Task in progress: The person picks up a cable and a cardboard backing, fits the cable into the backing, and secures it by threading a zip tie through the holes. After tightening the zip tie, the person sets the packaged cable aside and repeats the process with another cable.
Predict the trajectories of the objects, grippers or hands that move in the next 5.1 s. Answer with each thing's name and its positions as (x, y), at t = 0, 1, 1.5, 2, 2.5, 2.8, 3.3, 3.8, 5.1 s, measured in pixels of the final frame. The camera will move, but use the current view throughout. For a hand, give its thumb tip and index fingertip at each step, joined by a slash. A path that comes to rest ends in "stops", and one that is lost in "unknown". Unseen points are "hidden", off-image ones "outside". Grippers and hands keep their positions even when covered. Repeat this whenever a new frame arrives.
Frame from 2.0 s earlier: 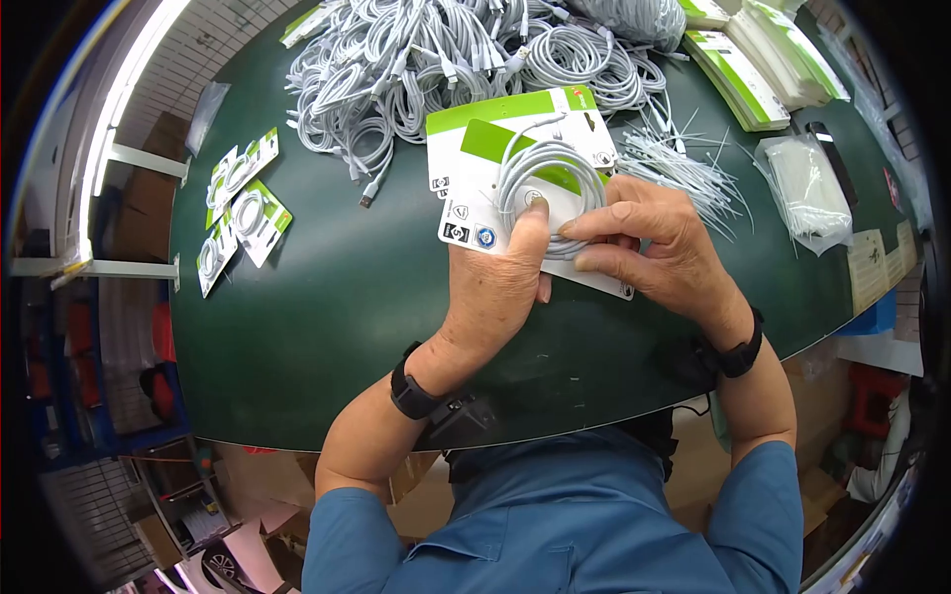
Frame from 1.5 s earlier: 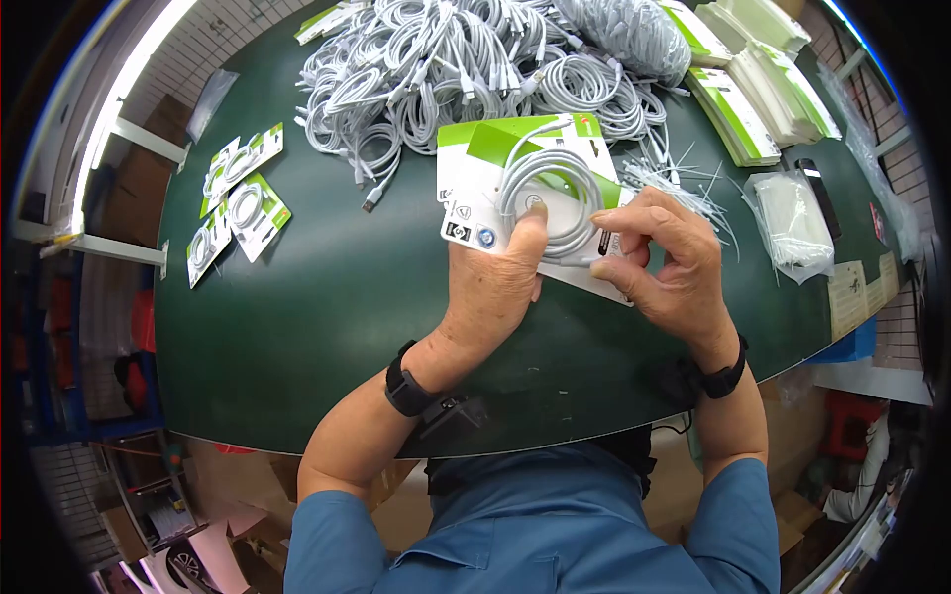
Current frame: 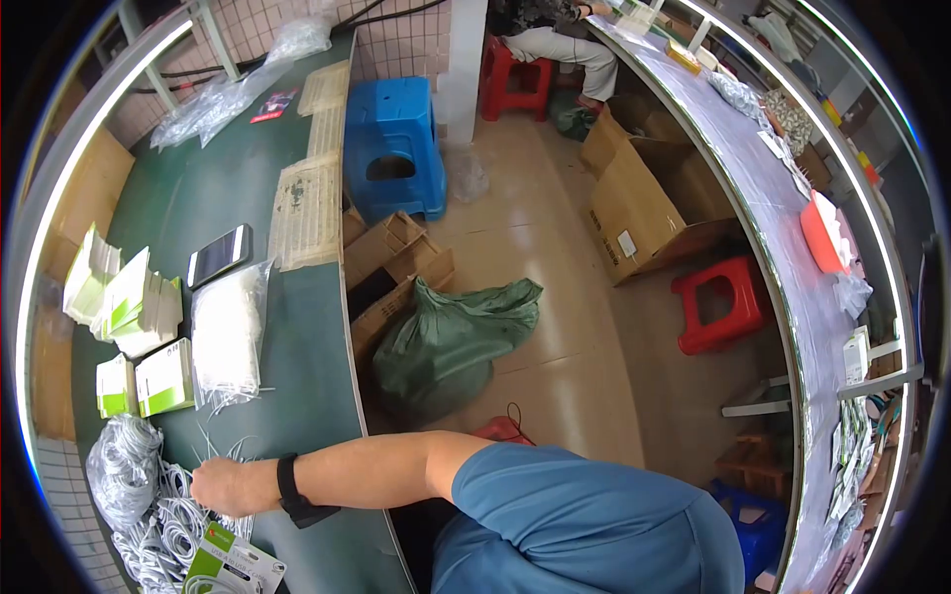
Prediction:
green and white cardboard backing: (235, 564) outside outside outside outside outside outside outside outside
coiled white USB cable: (208, 585) outside outside outside outside outside outside outside outside
white zip tie: hidden (233, 585) outside outside outside outside outside outside hidden
left hand: (246, 587)/outside outside outside outside outside outside outside outside outside
right hand: (222, 499)/(222, 498) (245, 588)/(234, 590) outside outside outside outside (202, 590)/(186, 585) outside outside

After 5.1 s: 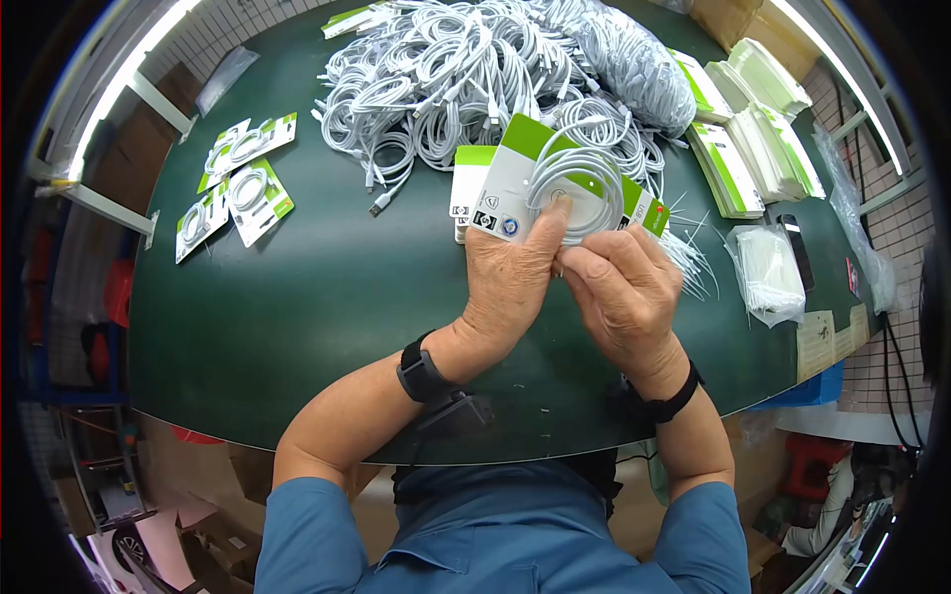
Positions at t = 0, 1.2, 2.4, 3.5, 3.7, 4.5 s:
coiled white USB cable: (575, 193) (582, 181) (586, 189) (578, 186) (583, 189) (594, 211)
white zip tie: hidden (560, 271) (577, 301) (588, 303) (597, 297) (602, 230)
left hand: (566, 200)/(558, 191) (559, 203)/(548, 168) (562, 200)/(548, 163) (558, 196)/(544, 153) (562, 196)/(544, 154) (578, 220)/(574, 208)
right hand: (564, 267)/(573, 257) (562, 250)/(564, 241) (557, 291)/(575, 288) (554, 300)/(587, 297) (563, 289)/(595, 285) (592, 239)/(607, 230)

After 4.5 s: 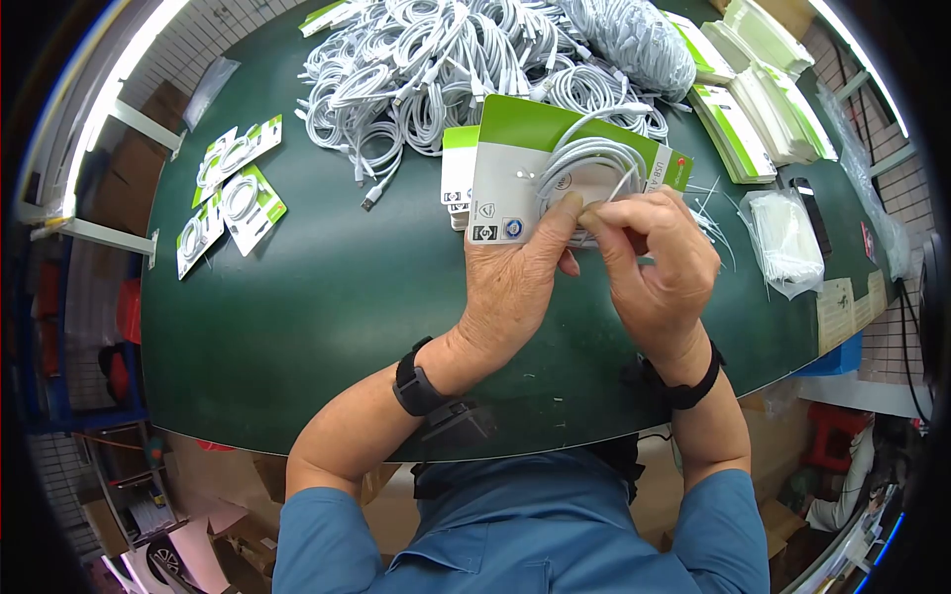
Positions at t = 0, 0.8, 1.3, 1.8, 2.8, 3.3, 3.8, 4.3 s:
green and white cardboard backing: (572, 178) (573, 163) (572, 161) (572, 164) (585, 177) (578, 163) (633, 214) (634, 232)
coiled white USB cable: (591, 187) (589, 177) (591, 178) (594, 182) (598, 186) (588, 175) (636, 235) (635, 258)
white zip tie: (602, 208) (586, 240) (590, 258) (592, 259) (581, 250) (575, 225) (610, 270) (607, 283)
left hand: (574, 198)/(570, 185) (566, 191)/(557, 163) (567, 193)/(558, 165) (570, 199)/(566, 169) (570, 207)/(576, 189) (558, 186)/(556, 156) (608, 239)/(608, 192) (611, 254)/(612, 223)
right hand: (592, 218)/(608, 208) (595, 267)/(588, 248) (595, 259)/(605, 256) (593, 244)/(608, 241) (592, 242)/(591, 225) (703, 184)/(723, 171) (649, 273)/(629, 245) (638, 234)/(604, 211)

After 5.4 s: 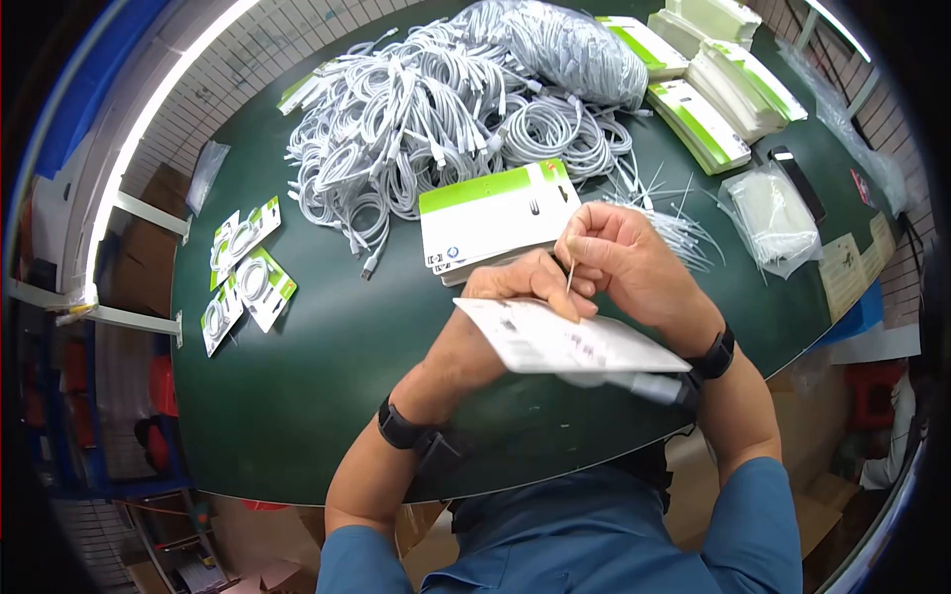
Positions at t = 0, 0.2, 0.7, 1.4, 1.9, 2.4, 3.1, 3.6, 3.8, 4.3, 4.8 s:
green and white cardboard backing: (568, 339) (559, 314) (546, 251) (522, 318) (526, 323) (523, 323) (512, 314) (511, 306) (509, 307) (509, 309) (516, 307)
coiled white USB cable: (609, 382) (580, 353) (540, 260) (519, 323) (508, 336) (513, 331) (509, 319) (512, 311) (510, 315) (512, 318) (517, 319)
white zip tie: (571, 276) (576, 286) (552, 322) (527, 356) (519, 357) hidden hidden hidden (495, 283) (496, 284) (502, 286)
left hand: (576, 334)/(574, 319) (560, 298)/(544, 301) (510, 269)/(521, 247) (453, 315)/(402, 247) (500, 333)/(496, 287) (502, 326)/(510, 280) (486, 320)/(496, 284) (487, 309)/(489, 303) (489, 312)/(490, 304) (485, 320)/(492, 308) (485, 322)/(492, 313)
right hand: (570, 243)/(570, 249) (597, 253)/(595, 258) (606, 198)/(578, 198) (565, 293)/(558, 271) (539, 303)/(544, 282) (533, 315)/(532, 281) (531, 292)/(538, 278) (528, 313)/(533, 286) (530, 311)/(533, 288) (531, 312)/(531, 292) (551, 290)/(556, 270)

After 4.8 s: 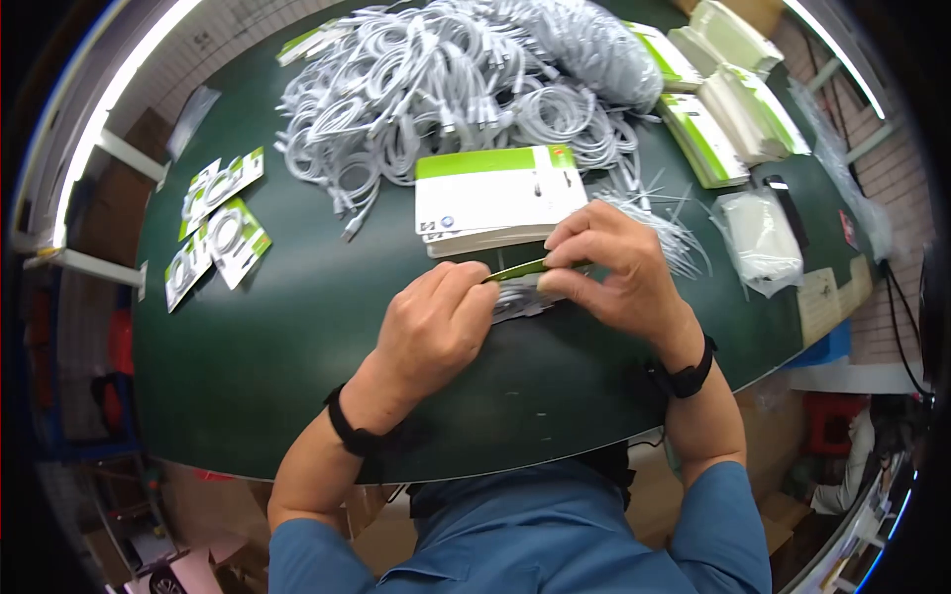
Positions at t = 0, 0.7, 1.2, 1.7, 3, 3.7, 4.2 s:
green and white cardboard backing: (514, 285) (560, 308) (558, 310) (559, 324) (563, 343) stops
coiled white USB cable: (513, 298) (555, 319) (554, 321) (556, 335) (561, 350) stops
white zip tie: (502, 261) (544, 280) (548, 283) (550, 292) (552, 314) (553, 314) hidden
white zip tie: hidden hidden hidden (647, 203) (565, 265) (560, 273) (559, 315)
left hand: (477, 298)/(489, 289) (516, 317)/(530, 311) (517, 316)/(531, 311) (520, 331)/(530, 327) (529, 351)/(535, 343) (527, 343)/(536, 336) (525, 343)/(536, 337)
right hand: (552, 272)/(561, 252) (629, 246)/(635, 243) (636, 235)/(637, 228) (635, 210)/(631, 220) (561, 260)/(564, 270) (551, 271)/(557, 279) (552, 318)/(559, 315)

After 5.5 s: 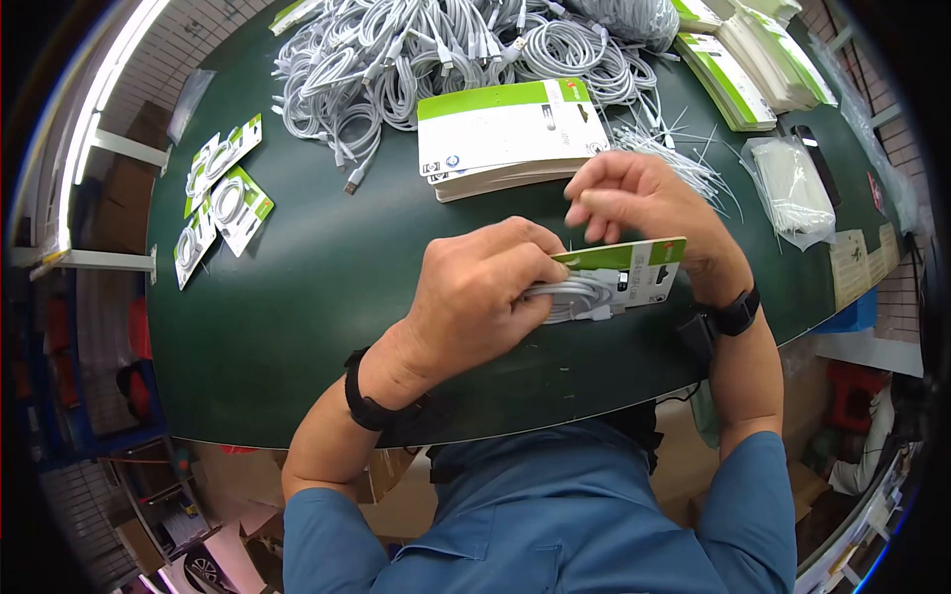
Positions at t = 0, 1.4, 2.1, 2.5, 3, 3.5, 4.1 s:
green and white cardboard backing: (580, 279) (549, 292) (549, 280) (545, 276) (548, 276) stops
coiled white USB cable: (566, 298) (551, 292) (555, 280) stops
white zip tie: (576, 275) (536, 223) (536, 204) (526, 190) (529, 191) (533, 185) (544, 196)
left hand: (536, 285)/(549, 273) (527, 267)/(522, 255) (526, 252)/(529, 234) (513, 250)/(522, 229) (522, 250)/(524, 232) stops
right hand: (584, 192)/(575, 197) (537, 237)/(538, 224) (532, 189)/(544, 184) (520, 169)/(524, 159) (518, 168)/(526, 153) (524, 159)/(535, 149) (539, 189)/(534, 174)

